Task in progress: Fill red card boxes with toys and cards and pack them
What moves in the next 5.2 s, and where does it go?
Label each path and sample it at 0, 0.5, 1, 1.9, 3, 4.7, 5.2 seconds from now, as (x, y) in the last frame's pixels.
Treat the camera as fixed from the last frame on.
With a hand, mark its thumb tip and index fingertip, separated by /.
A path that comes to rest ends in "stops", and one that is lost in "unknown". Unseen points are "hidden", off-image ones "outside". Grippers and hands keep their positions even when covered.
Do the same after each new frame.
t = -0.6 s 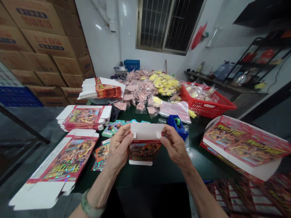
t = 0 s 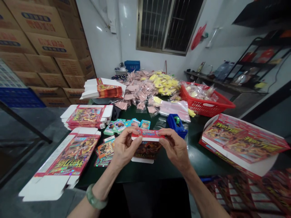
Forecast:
red printed card box: (146, 146) (146, 151) (150, 151) (152, 152) (154, 152) (131, 143) (129, 148)
left hand: (138, 138)/(138, 136) (141, 139)/(140, 140) (150, 153)/(149, 146) (150, 151)/(147, 144) (150, 150)/(146, 145) (134, 157)/(133, 150) unknown
right hand: (162, 139)/(159, 136) (162, 139)/(160, 142) (166, 149)/(165, 144) (184, 121)/(185, 122) (179, 146)/(179, 144) (127, 158)/(113, 143) (152, 112)/(148, 110)

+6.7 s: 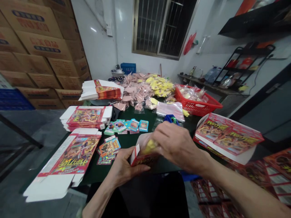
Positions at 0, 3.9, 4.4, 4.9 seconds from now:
red printed card box: (145, 154) hidden hidden (60, 182)
large picture card with teal back: (109, 147) (109, 147) (109, 150) (141, 130)
right hand: (155, 144)/(155, 143) (97, 157)/(108, 151) (107, 151)/(108, 151) (142, 130)/(147, 121)

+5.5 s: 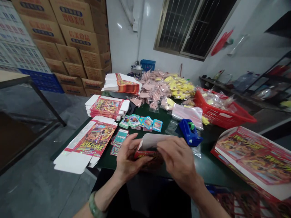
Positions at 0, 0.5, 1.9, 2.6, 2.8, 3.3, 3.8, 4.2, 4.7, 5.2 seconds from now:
red printed card box: (149, 149) (153, 142) (153, 150) (152, 150) (152, 149) (157, 150) (160, 143) (159, 144) (159, 143) (159, 146)
strip of clear tape: hidden hidden hidden hidden hidden hidden hidden (193, 139) (191, 145) (163, 143)
left hand: (151, 157)/(137, 135) (146, 147)/(143, 139) (147, 144)/(145, 139) (153, 159)/(151, 142) (152, 155)/(149, 135) (150, 151)/(152, 145) (153, 145)/(154, 139) stops
right hand: (158, 148)/(155, 148) (163, 143)/(170, 134) (167, 149)/(167, 145) (165, 158)/(165, 148) (164, 159)/(165, 150) (191, 142)/(192, 135) (198, 129)/(198, 130) (201, 133)/(199, 133) (200, 138)/(199, 139) (166, 142)/(164, 153)

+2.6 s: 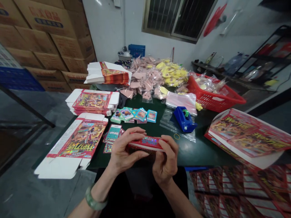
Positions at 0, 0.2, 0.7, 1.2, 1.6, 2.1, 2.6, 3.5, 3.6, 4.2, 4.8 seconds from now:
red printed card box: (145, 146) (146, 145) (151, 145) (154, 137) (154, 137) (153, 136) (153, 140) (158, 139) (156, 138) (154, 138) (157, 139)
strip of clear tape: hidden hidden hidden hidden (188, 126) (186, 133) (157, 137) (157, 140) (160, 143) (156, 141) (158, 140)
left hand: (147, 155)/(144, 137) (147, 150)/(141, 130) (144, 146)/(146, 140) (148, 139)/(148, 133) (148, 139)/(147, 133) (148, 138)/(147, 133) (149, 140)/(148, 133) (148, 141)/(154, 131) (146, 138)/(153, 127) (146, 140)/(148, 130) (148, 143)/(161, 135)
right hand: (161, 152)/(160, 142) (159, 152)/(160, 144) (187, 130)/(187, 123) (193, 116)/(192, 117) (195, 119)/(194, 119) (194, 125)/(193, 125) (160, 135)/(159, 147) (160, 142)/(161, 154) (164, 149)/(169, 163) (161, 142)/(164, 152) (160, 141)/(167, 151)

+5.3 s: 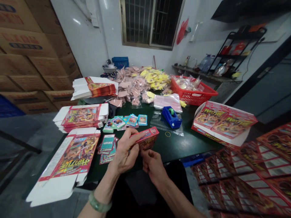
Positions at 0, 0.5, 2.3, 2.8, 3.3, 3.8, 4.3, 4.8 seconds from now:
red printed card box: (73, 157) (73, 157) (73, 157) (73, 163) (80, 162) (137, 135) (143, 130) (142, 132)
left hand: (138, 143)/(146, 134) (141, 142)/(143, 132) (192, 133)/(188, 127) (81, 175)/(75, 167) (76, 173)/(39, 164) (135, 139)/(132, 134) (140, 133)/(136, 128) (141, 133)/(136, 127)
right hand: (142, 149)/(147, 158) (166, 155)/(167, 138) (204, 131)/(205, 130) (82, 145)/(81, 141) (67, 147)/(76, 148) (148, 124)/(151, 118) (152, 123)/(154, 110) (157, 136)/(158, 123)

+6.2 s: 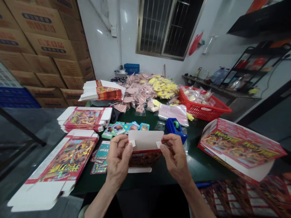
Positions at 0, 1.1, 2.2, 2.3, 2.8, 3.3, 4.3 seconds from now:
red printed card box: (145, 154) (155, 162) (148, 155) (148, 155) (148, 156) (149, 157) (149, 163)
strip of clear tape: hidden hidden hidden hidden (182, 137) (175, 141) (149, 157)
left hand: (129, 144)/(128, 136) (143, 150)/(146, 151) (145, 154)/(139, 143) (145, 154)/(139, 143) (144, 153)/(139, 144) (144, 152)/(139, 143) (146, 161)/(155, 154)
right hand: (163, 145)/(161, 139) (166, 151)/(162, 150) (184, 128)/(184, 130) (184, 128)/(184, 129) (185, 129)/(185, 130) unknown

